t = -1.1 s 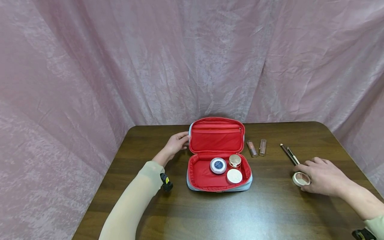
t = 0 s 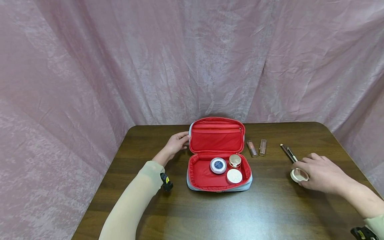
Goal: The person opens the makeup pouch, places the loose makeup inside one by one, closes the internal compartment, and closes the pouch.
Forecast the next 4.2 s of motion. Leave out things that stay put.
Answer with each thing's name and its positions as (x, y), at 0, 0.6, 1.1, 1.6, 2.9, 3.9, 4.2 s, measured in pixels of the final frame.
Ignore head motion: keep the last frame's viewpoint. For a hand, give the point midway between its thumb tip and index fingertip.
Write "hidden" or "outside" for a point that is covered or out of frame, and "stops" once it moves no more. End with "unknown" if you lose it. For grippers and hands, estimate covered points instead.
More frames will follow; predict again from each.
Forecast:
round cream concealer palette: (299, 175) (287, 165) (273, 158) (248, 160) (217, 180) stops
right hand: (292, 176) (282, 166) (268, 160) (243, 161) (215, 179) (213, 174) (216, 162)

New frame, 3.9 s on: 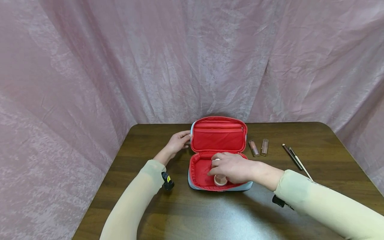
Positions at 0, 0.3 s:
right hand: (215, 173) (218, 161)

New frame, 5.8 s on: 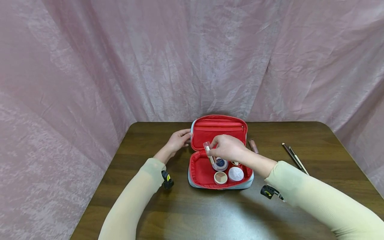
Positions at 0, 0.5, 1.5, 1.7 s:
clear-cased lipstick: (210, 154) (204, 167) (200, 175) (200, 174)
right hand: (208, 153) (203, 167) (199, 171) unknown

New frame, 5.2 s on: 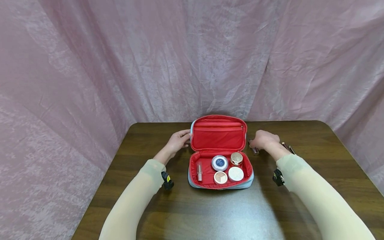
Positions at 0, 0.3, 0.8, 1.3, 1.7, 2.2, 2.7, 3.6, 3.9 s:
pink lip gloss with silver cap: (254, 147) (254, 147) (263, 146) (262, 158) (267, 162) (270, 169) stops
right hand: (252, 146) (252, 146) (257, 145) (259, 157) (264, 162) (269, 169) (269, 169) (271, 163) (269, 164)

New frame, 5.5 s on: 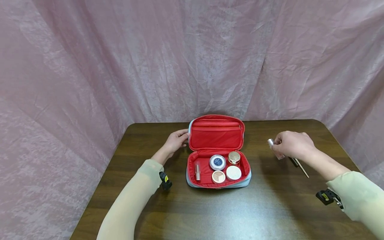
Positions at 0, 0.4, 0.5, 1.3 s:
pink lip gloss with silver cap: (275, 149) (267, 144) (261, 142) (223, 147)
right hand: (273, 150) (262, 145) (257, 144) (220, 147)

